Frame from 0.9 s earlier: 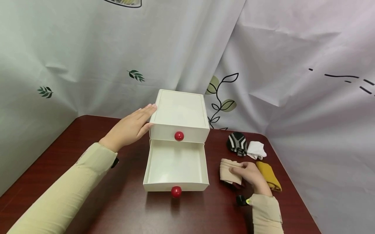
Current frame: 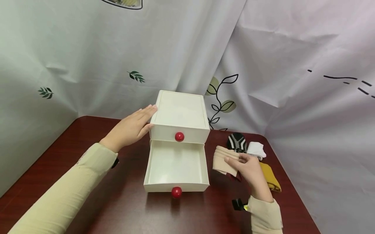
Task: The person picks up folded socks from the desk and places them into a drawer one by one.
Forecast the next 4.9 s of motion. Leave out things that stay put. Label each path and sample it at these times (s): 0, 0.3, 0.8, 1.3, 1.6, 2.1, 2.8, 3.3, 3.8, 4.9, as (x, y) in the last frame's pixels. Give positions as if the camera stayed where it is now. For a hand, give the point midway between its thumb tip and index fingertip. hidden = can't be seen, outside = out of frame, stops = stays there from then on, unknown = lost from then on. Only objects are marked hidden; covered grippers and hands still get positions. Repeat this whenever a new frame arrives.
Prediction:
beige folded socks: (226, 161) (224, 155) (204, 151) (181, 154) (171, 159) (166, 165) (162, 169) stops
right hand: (228, 158) (226, 153) (204, 147) (180, 151) (173, 158) (167, 164) (163, 166) (169, 161) (195, 147) (242, 136)

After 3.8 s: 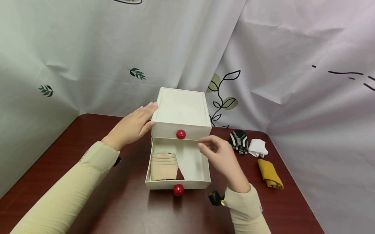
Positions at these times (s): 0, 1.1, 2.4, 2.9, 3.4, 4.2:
black and white striped socks: (239, 141) (239, 141) (234, 142) (231, 143) stops
right hand: (196, 145) (244, 134) (236, 142) (233, 142) stops

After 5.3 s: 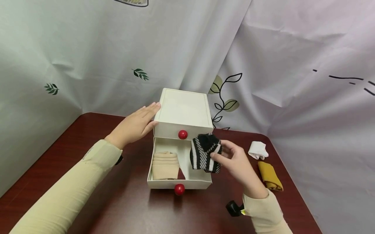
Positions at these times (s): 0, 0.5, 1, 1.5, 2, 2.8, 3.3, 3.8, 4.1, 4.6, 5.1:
black and white striped socks: (206, 153) (195, 158) (191, 161) (191, 162) (192, 161) (195, 158) stops
white drawer with red knob: (182, 167) (182, 167) (182, 167) (182, 167) (182, 167) (182, 167) (182, 167) (181, 180) (181, 178) (180, 171) (180, 165)
right hand: (210, 152) (197, 153) (191, 156) (194, 155) (195, 157) (190, 181) (179, 202) (174, 200) (173, 198) (174, 191) (174, 182)

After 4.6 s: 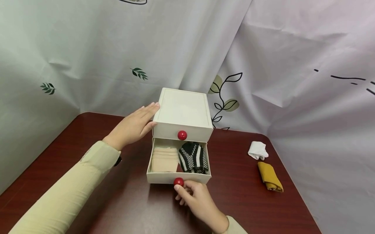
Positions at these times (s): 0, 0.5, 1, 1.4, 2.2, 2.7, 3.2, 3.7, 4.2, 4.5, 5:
white drawer with red knob: (179, 175) (179, 168) (179, 161) (179, 155) (179, 145) stops
white drawer with red knob: hidden hidden hidden hidden (175, 157) (175, 157) (175, 157) (175, 157) (175, 158) (176, 162) (175, 169)
right hand: (173, 193) (173, 184) (173, 176) (173, 169) (173, 155) (174, 157) (179, 162) (173, 165) (172, 166) (172, 173) (170, 192)

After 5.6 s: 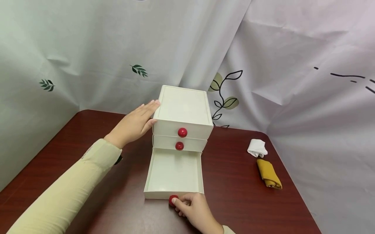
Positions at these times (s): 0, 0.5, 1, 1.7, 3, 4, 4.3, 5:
white folded socks: (257, 148) (257, 148) (257, 148) (257, 148) (255, 148) (248, 146) (245, 145) (235, 148)
right hand: (170, 207) (170, 212) (180, 206) (231, 158) (259, 150) (252, 144) (250, 144) (241, 146)

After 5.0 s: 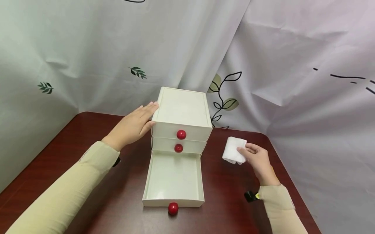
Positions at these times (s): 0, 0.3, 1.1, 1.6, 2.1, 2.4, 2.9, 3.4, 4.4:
white folded socks: (234, 150) (227, 155) (189, 169) (173, 172) (164, 177) (160, 183) stops
right hand: (240, 148) (232, 152) (192, 165) (175, 168) (166, 173) (163, 176) (161, 179) (164, 179) (192, 161)

